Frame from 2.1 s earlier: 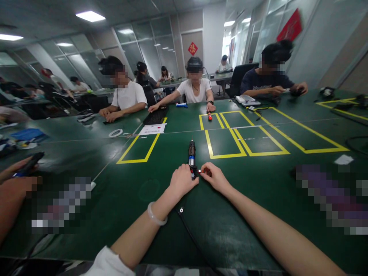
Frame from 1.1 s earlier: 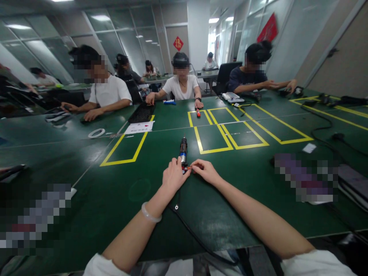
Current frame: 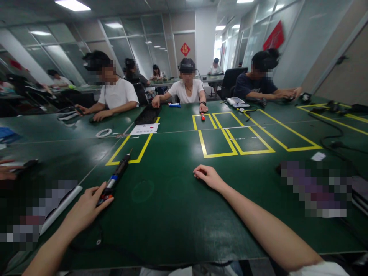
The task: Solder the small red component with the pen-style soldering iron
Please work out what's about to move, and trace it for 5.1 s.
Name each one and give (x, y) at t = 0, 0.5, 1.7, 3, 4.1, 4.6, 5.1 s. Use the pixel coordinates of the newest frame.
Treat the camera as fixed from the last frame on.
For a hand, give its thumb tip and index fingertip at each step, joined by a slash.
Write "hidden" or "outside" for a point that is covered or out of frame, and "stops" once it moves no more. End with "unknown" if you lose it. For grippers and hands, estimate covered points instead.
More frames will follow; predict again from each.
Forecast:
black and blue pen-style soldering iron: (114, 179) (112, 178) (111, 182) hidden (185, 163) (186, 164) (184, 162)
small red component: (107, 197) (106, 195) (194, 175) (191, 178) (192, 174) (190, 174) (187, 175)
left hand: (111, 196)/(109, 183) (111, 198)/(106, 198) (194, 173)/(193, 174) unknown
right hand: (197, 173)/(194, 174) (196, 173)/(194, 174) (193, 176)/(194, 172) (193, 180)/(192, 177) (195, 176)/(194, 175) stops

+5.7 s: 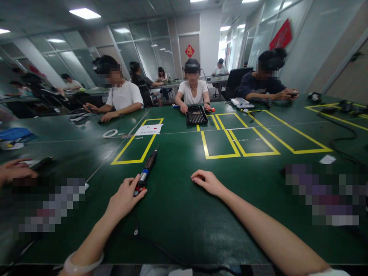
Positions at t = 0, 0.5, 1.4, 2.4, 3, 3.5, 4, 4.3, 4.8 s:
black and blue pen-style soldering iron: (146, 171) (135, 175) (106, 186) (106, 186) (106, 186) (106, 186) (120, 179) (155, 169) (186, 164)
small red component: (140, 189) hidden hidden (192, 177) stops

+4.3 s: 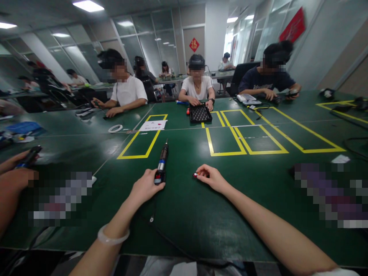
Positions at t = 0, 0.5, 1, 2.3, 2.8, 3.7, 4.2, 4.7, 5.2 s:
black and blue pen-style soldering iron: (162, 164) (193, 160) (194, 161) (125, 166) (124, 164) (122, 167) (122, 167) (122, 167) (136, 165)
small red component: (195, 175) (197, 174) (196, 174) (120, 180) (127, 171) (197, 172) (198, 174) (196, 177) (196, 177)
left hand: (165, 182)/(160, 171) (195, 180)/(190, 169) (197, 180)/(192, 163) (124, 181)/(119, 170) (131, 173)/(129, 172) (200, 175)/(197, 173) (198, 175)/(196, 172) (130, 180)/(123, 167) unknown

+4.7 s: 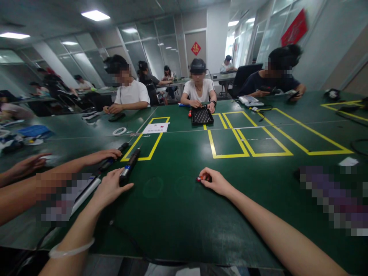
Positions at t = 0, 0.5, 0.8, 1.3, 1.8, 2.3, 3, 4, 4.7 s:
black and blue pen-style soldering iron: (127, 169) (139, 167) (146, 165) (189, 163) (196, 162) (195, 161) (170, 165) (127, 171) (127, 172)
small red component: (199, 179) (198, 179) (198, 179) (199, 176) (198, 175) (197, 176) (165, 181) (123, 184) (200, 176)

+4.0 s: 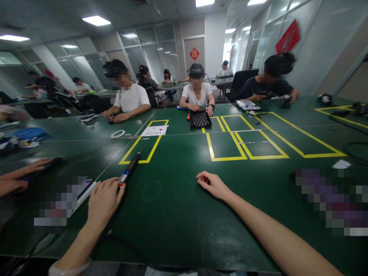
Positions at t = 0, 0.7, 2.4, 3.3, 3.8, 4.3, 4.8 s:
black and blue pen-style soldering iron: (126, 174) (126, 176) (125, 175) (187, 165) (196, 164) (195, 165) (183, 166)
small red component: (121, 188) (199, 179) (197, 180) (198, 179) (197, 180) (195, 181) (179, 181)
left hand: (127, 187)/(124, 186) (200, 175)/(202, 171) (126, 193)/(120, 183) (188, 184)/(182, 176) (197, 184)/(190, 172) (199, 182)/(191, 167) (182, 183)/(179, 168)

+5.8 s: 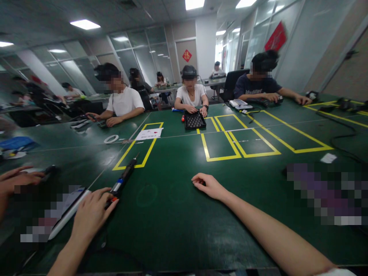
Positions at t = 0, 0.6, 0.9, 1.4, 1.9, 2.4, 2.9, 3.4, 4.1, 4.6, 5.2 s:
black and blue pen-style soldering iron: (120, 183) (118, 185) (118, 185) (118, 185) (118, 185) (118, 185) (119, 185) (142, 175) (189, 167) (190, 167) (185, 168)
small red component: (114, 199) (168, 185) (194, 179) (196, 180) (194, 179) (194, 180) (193, 181) (192, 183) (194, 181) (194, 181) (184, 183)
left hand: (117, 201)/(113, 200) (190, 173)/(193, 170) (195, 174)/(198, 175) (197, 179)/(196, 181) (195, 180)/(193, 178) (174, 185)/(175, 170) (113, 208)/(112, 191) (146, 193)/(141, 183) (194, 186)/(188, 179) (194, 186)/(189, 172) (187, 184)/(182, 169)

